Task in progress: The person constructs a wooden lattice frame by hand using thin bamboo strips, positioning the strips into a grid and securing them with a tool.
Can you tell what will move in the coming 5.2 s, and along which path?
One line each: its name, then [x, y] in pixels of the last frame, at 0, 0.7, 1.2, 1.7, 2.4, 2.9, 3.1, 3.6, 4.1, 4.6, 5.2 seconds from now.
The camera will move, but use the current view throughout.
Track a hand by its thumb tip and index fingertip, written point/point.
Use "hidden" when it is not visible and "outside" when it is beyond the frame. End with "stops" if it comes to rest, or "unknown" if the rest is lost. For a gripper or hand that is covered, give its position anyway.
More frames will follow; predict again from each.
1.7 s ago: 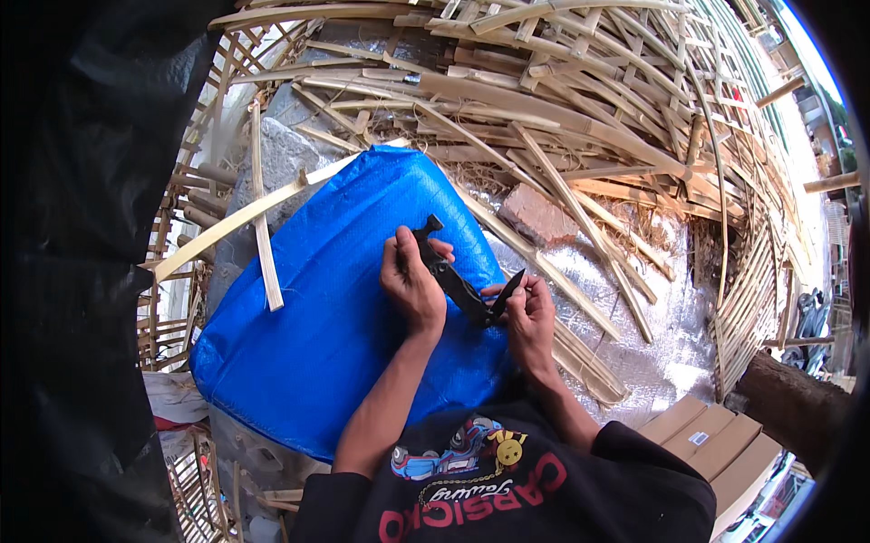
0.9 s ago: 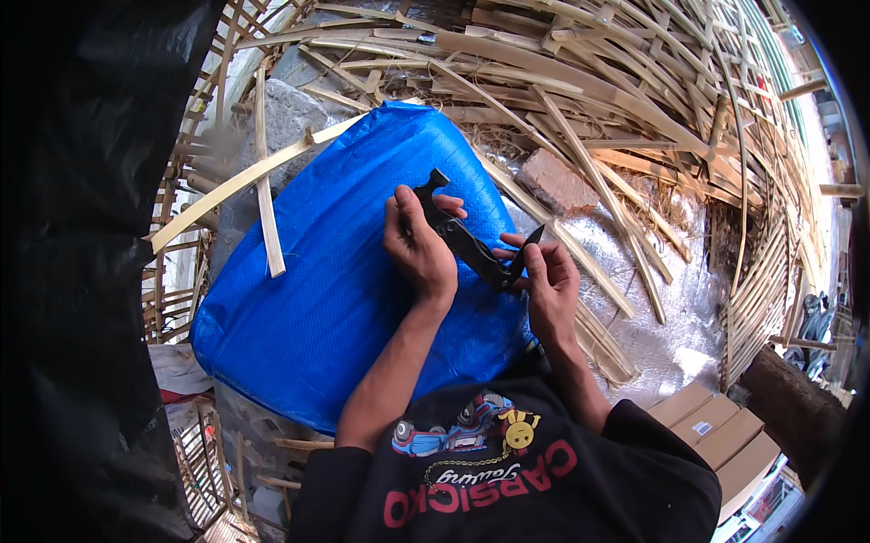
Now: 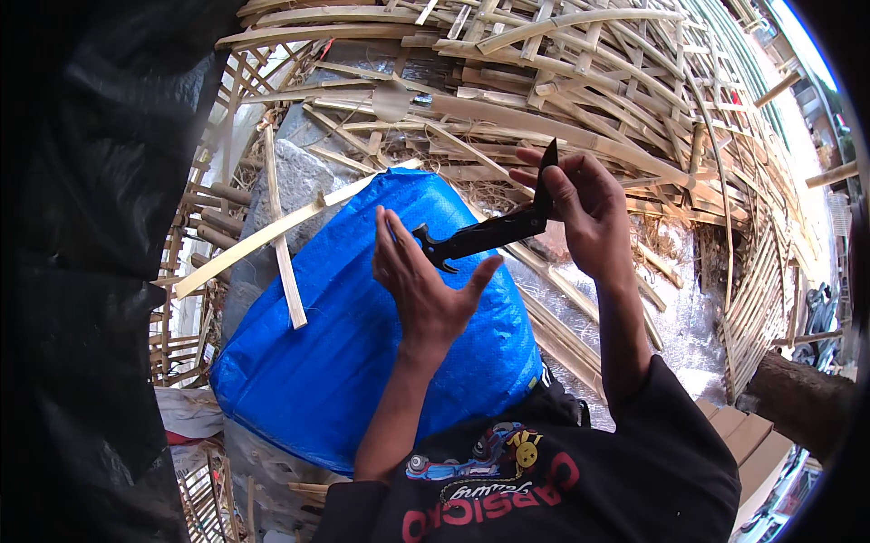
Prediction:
black hammer multi-tool with folding knife: [500, 231] [417, 221] [554, 234] [615, 335] [599, 291] [582, 269] [559, 278] [557, 279] [422, 262] [419, 206] [443, 200]
bamboo lattice frame: [578, 52] [578, 52] [578, 52] [578, 52] [657, 10] outside [380, 9] [337, 148] [306, 224] [301, 229] [303, 220]
left hand: [470, 239]/[419, 217] [451, 233]/[428, 250] [534, 244]/[494, 226] [544, 85]/[502, 36] [580, 116]/[530, 72] [427, 133]/[442, 151] [354, 131]/[420, 155] [303, 232]/[388, 218] [320, 304]/[412, 272] [336, 302]/[421, 275] [335, 306]/[420, 279]
right hand: [555, 170]/[547, 179] [592, 170]/[578, 170] [542, 227]/[520, 234] [617, 318]/[605, 327] [603, 281]/[587, 287] [583, 253]/[565, 259] [558, 263]/[541, 270] [579, 246]/[557, 254] [448, 276]/[418, 240] [427, 221]/[414, 197] [454, 193]/[435, 172]

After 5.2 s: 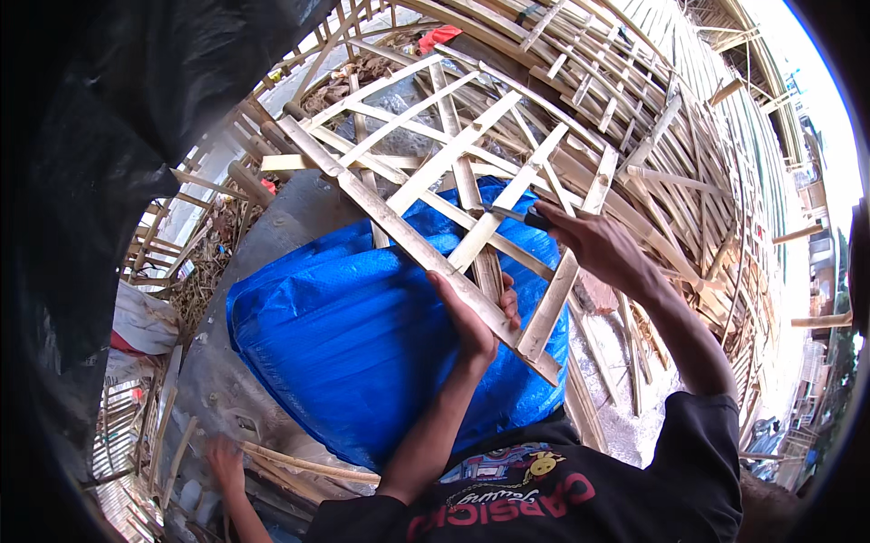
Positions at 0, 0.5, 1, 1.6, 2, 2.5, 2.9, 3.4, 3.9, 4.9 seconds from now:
black hammer multi-tool with folding knife: [548, 224] [575, 175] [580, 179] [576, 197] [592, 184] [602, 234] [590, 179] [583, 169] [669, 289] [676, 250]
bamboo lattice frame: [455, 183] [458, 176] [458, 176] [461, 177] [468, 180] [490, 193] [479, 190] [474, 183] [446, 200] outside
left hand: [421, 277]/[505, 284] [420, 275]/[505, 283] [417, 272]/[503, 280] [419, 274]/[503, 282] [413, 270]/[501, 282] [409, 261]/[498, 273] [444, 262]/[460, 269] [467, 266]/[423, 305] [477, 99]/[440, 77] unknown
right hand: [561, 222]/[550, 198] [575, 185]/[570, 163] [579, 188]/[596, 193] [569, 206]/[589, 219] [590, 190]/[604, 201] [606, 236]/[610, 243] [584, 186]/[600, 180] [578, 177]/[592, 170] [675, 289]/[660, 302] [698, 245]/[652, 255]

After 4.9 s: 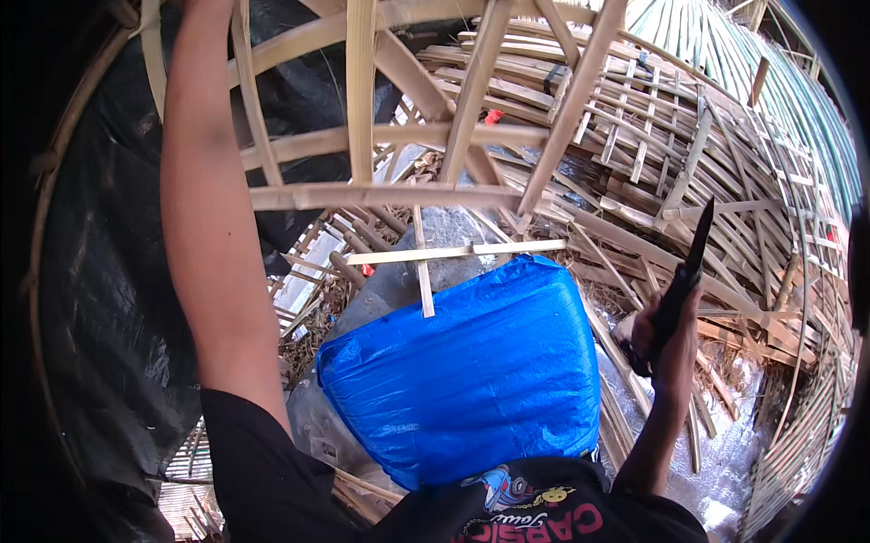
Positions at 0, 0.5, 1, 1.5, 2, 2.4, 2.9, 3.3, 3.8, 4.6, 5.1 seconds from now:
black hammer multi-tool with folding knife: [674, 299] [585, 301] [602, 247] [579, 172] [507, 226] [490, 221] [492, 216] [474, 224] [497, 229] [511, 227] [478, 224]
bamboo lattice frame: [394, 95] [389, 164] [391, 157] [376, 206] [413, 211] [414, 225] [439, 232] [427, 236] stops
left hand: outside [312, 130]/[308, 161] [316, 135]/[317, 180] [262, 168]/[236, 169] [400, 58]/[280, 40] [324, 92]/[214, 91] [351, 91]/[231, 117] [323, 111]/[220, 154] [300, 91]/[215, 145] [265, 125]/[203, 168] [269, 139]/[210, 177]
right hand: [698, 288]/[650, 309] [609, 284]/[569, 321] [628, 226]/[582, 242] [599, 156]/[567, 172] [521, 216]/[492, 242] [502, 215]/[470, 237] [495, 211]/[468, 237] [483, 217]/[456, 245] [506, 232]/[498, 247] [503, 215]/[469, 233] [489, 221]/[460, 246]

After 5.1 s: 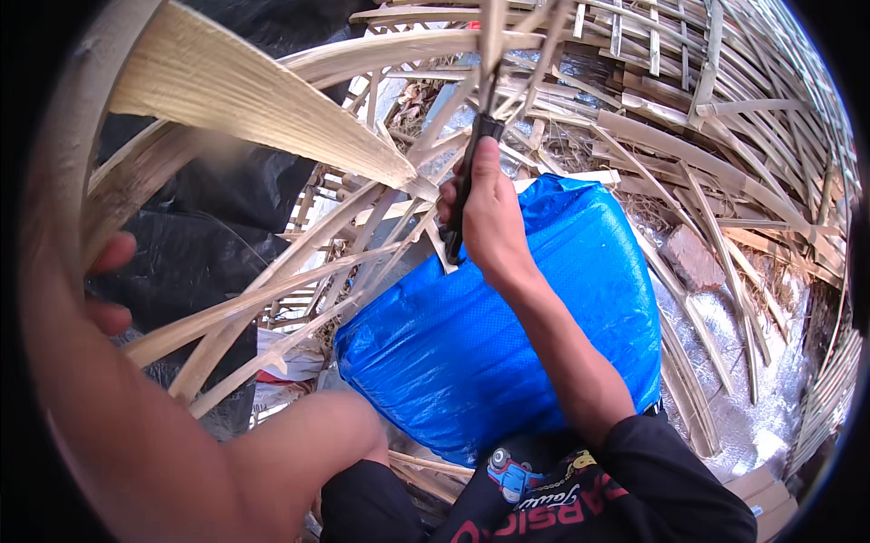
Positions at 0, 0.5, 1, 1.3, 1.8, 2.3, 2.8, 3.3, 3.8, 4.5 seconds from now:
black hammer multi-tool with folding knife: [477, 147] [475, 150] [468, 148] [462, 155] [458, 152] [550, 148] [453, 171] [476, 168] [587, 129] [511, 155]
bamboo lattice frame: [391, 176] [378, 191] [396, 188] [378, 189] [372, 189] [366, 198] [365, 200] [331, 203] [319, 215] [350, 203]
left hand: [69, 157]/[80, 230] [50, 194]/[67, 251] [71, 139]/[77, 203] [66, 180]/[78, 225] [57, 232]/[83, 267] [50, 288]/[66, 284] [55, 232]/[85, 275] [83, 274]/[98, 291] [71, 231]/[67, 255] [68, 246]/[80, 273]
right hand: [491, 140]/[459, 181] [484, 141]/[438, 183] [476, 140]/[449, 181] [471, 146]/[447, 182] [453, 134]/[448, 176] [591, 136]/[511, 157] [488, 127]/[459, 185] [483, 146]/[464, 193] [585, 101]/[575, 147] [508, 129]/[471, 177]

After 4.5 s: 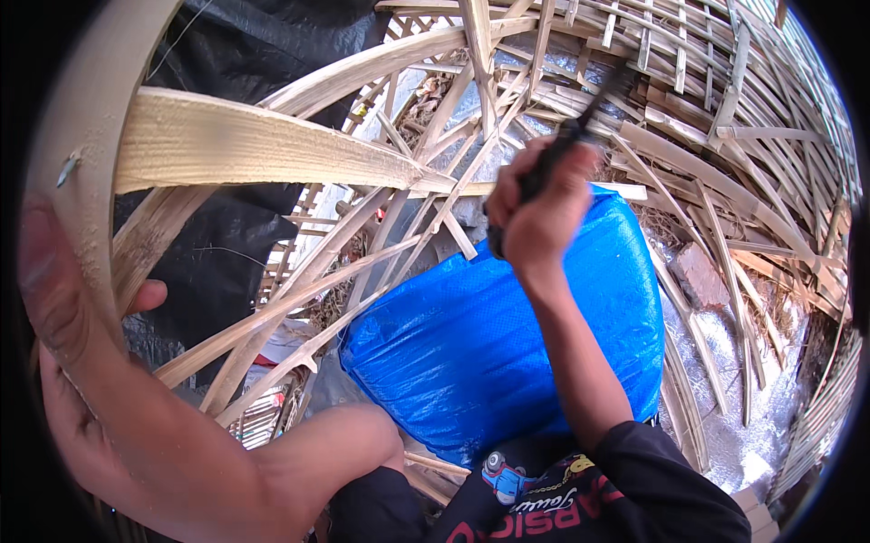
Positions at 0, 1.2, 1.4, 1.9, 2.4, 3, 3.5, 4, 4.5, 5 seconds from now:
black hammer multi-tool with folding knife: [555, 153] [474, 139] [465, 143] [514, 125] [492, 139] [497, 149] [493, 150] [485, 145] [489, 125] [489, 148]
bamboo lattice frame: [405, 176] [371, 178] [366, 180] [376, 166] [379, 163] [368, 161] [358, 166] [352, 169] [349, 171] [331, 169]
left hand: [71, 179]/[83, 223] [77, 192]/[108, 253] [72, 208]/[101, 260] [92, 132]/[101, 220] [87, 127]/[104, 220] [78, 141]/[85, 198] [65, 165]/[73, 214] [64, 161]/[64, 218] [60, 164]/[69, 224] [67, 167]/[63, 208]
right hand: [556, 127]/[511, 171] [468, 125]/[468, 164] [465, 126]/[460, 168] [498, 115]/[516, 146] [485, 124]/[491, 162] [489, 139]/[499, 171] [489, 130]/[486, 174] [478, 132]/[481, 174] [486, 121]/[482, 154] [479, 142]/[491, 172]

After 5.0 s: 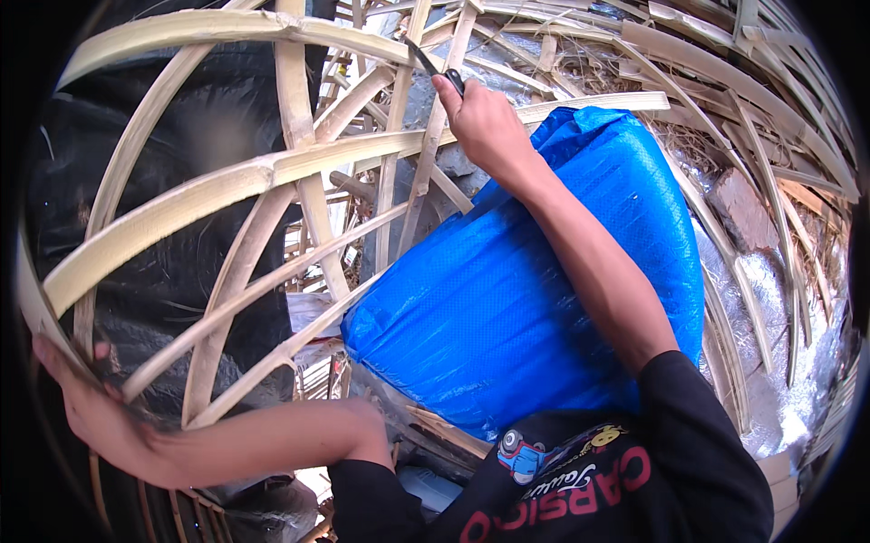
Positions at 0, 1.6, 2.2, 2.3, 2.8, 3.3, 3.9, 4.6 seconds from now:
black hammer multi-tool with folding knife: [455, 86] [464, 95] [483, 94] [481, 82] [491, 79] [496, 62] [361, 105] [382, 95]
bamboo lattice frame: [272, 174] [273, 166] [278, 168] [272, 166] [258, 189] [253, 181] [218, 230] [159, 304]
right hand: [438, 83]/[468, 112] [444, 73]/[476, 123] [468, 85]/[480, 101] [468, 74]/[485, 85] [460, 72]/[488, 83] [461, 53]/[502, 69] [337, 80]/[368, 131] [389, 65]/[398, 125]

